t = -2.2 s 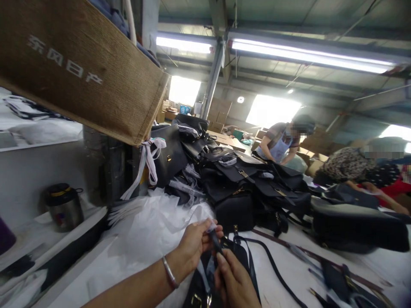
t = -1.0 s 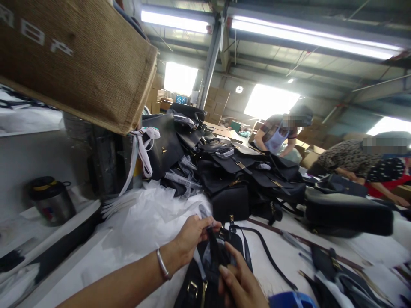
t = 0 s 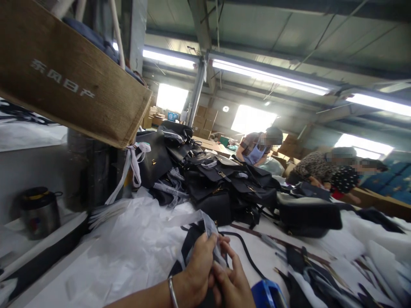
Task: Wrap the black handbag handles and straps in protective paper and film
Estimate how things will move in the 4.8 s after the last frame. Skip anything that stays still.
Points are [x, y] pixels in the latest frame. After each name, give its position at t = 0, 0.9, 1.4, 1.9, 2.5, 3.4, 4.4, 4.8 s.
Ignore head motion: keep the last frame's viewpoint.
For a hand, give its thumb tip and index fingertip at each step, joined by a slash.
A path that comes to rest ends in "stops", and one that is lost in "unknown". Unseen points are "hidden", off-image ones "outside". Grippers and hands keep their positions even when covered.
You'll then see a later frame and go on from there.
black bag strap: [217, 253] [218, 248] [215, 215] [221, 220] [224, 239] [218, 241] [223, 244] [220, 241]
translucent white protective sleeve: [212, 231] [212, 230] [212, 204] [218, 202] [221, 212] [212, 211] [220, 221] [217, 225]
left hand: [215, 233]/[221, 237] [214, 223]/[219, 231] [223, 212]/[222, 219] [229, 216]/[230, 220] [228, 210]/[232, 217] [217, 215]/[220, 217] [224, 211]/[231, 216] [216, 215]/[222, 219]
right hand: [217, 260]/[222, 244] [217, 259]/[215, 270] unknown

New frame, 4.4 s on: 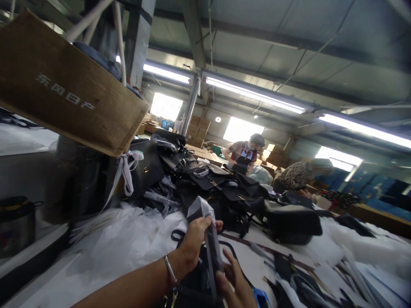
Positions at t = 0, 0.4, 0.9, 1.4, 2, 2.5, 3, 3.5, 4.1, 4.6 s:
black bag strap: [213, 252] [209, 250] [211, 246] [216, 247] [211, 245] [213, 252] [214, 246] [213, 247] [222, 249] [225, 255]
translucent white protective sleeve: [209, 229] [207, 234] [206, 226] [211, 227] [208, 230] [207, 233] [211, 223] [211, 234] [219, 233] [224, 245]
left hand: [213, 219]/[220, 224] [206, 223]/[212, 227] [210, 224]/[212, 228] [216, 240]/[220, 246] [209, 224]/[213, 229] [214, 239]/[219, 245] [214, 205]/[222, 212] [212, 222]/[217, 226] [223, 243]/[229, 243] [226, 232]/[230, 240]
right hand: [219, 270]/[218, 254] [215, 262]/[212, 275] [211, 259]/[206, 270] [216, 252]/[211, 247] [214, 258]/[207, 267] [214, 252]/[208, 256] [217, 272]/[218, 252] [218, 259]/[215, 272] [223, 258]/[217, 262] [225, 265]/[218, 280]

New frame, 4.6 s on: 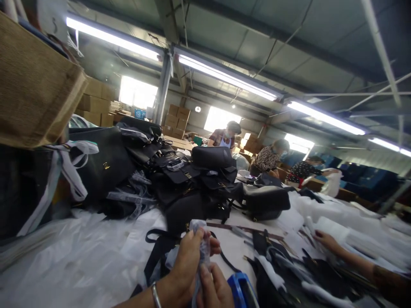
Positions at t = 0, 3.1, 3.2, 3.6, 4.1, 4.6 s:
black bag strap: [203, 252] [186, 238] [188, 242] [187, 245] [184, 246] [188, 241]
translucent white protective sleeve: [202, 241] [185, 227] [186, 232] [186, 237] [183, 238] [186, 235]
left hand: [204, 227]/[209, 235] [187, 230]/[196, 234] [185, 225]/[196, 232] [185, 224]/[194, 231] [181, 234]/[191, 235] [189, 238]/[197, 246]
right hand: [203, 263]/[197, 280] [190, 241]/[186, 247] [190, 243]/[186, 246] [183, 253]/[179, 261] unknown

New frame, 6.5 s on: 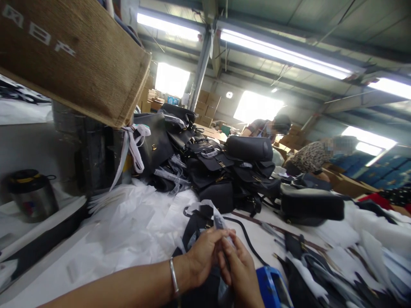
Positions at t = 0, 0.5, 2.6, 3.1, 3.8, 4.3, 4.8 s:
black bag strap: [225, 237] [227, 235] [240, 201] [230, 219] [223, 219] [221, 222] [226, 224]
translucent white protective sleeve: [221, 226] [224, 222] [239, 193] [228, 198] [218, 207] [216, 212] [222, 215]
left hand: [227, 231]/[236, 235] [227, 226]/[235, 235] [239, 200]/[241, 193] [228, 172]/[232, 177] [227, 215]/[228, 221] [212, 201]/[220, 210] [229, 218]/[233, 225]
right hand: [226, 239]/[222, 233] [227, 239]/[220, 236] [238, 213]/[236, 213] [234, 212]/[230, 203] [226, 219]/[224, 212] [229, 229]/[223, 228] [231, 232]/[223, 233]

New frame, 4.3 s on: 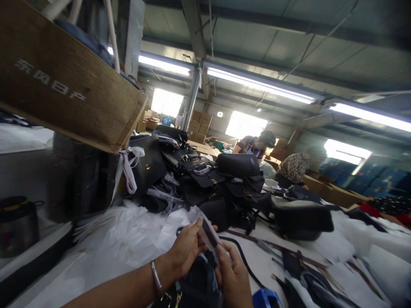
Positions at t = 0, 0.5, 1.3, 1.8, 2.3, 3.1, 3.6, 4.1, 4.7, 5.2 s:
black bag strap: [211, 239] [216, 241] [220, 230] [224, 197] [209, 187] [238, 219] [240, 228] [241, 240] [240, 241] [233, 242]
translucent white protective sleeve: [207, 229] [212, 231] [219, 219] [223, 191] [208, 178] [235, 206] [233, 204] [236, 220] [237, 233] [232, 234]
left hand: [202, 217]/[210, 226] [218, 233]/[223, 241] [220, 186]/[228, 192] [212, 150]/[223, 153] unknown
right hand: [219, 246]/[214, 245] [220, 248]/[214, 250] [224, 263]/[219, 274] [234, 241]/[232, 243] [221, 246]/[220, 237] [249, 226]/[240, 235] [254, 234]/[242, 231] unknown

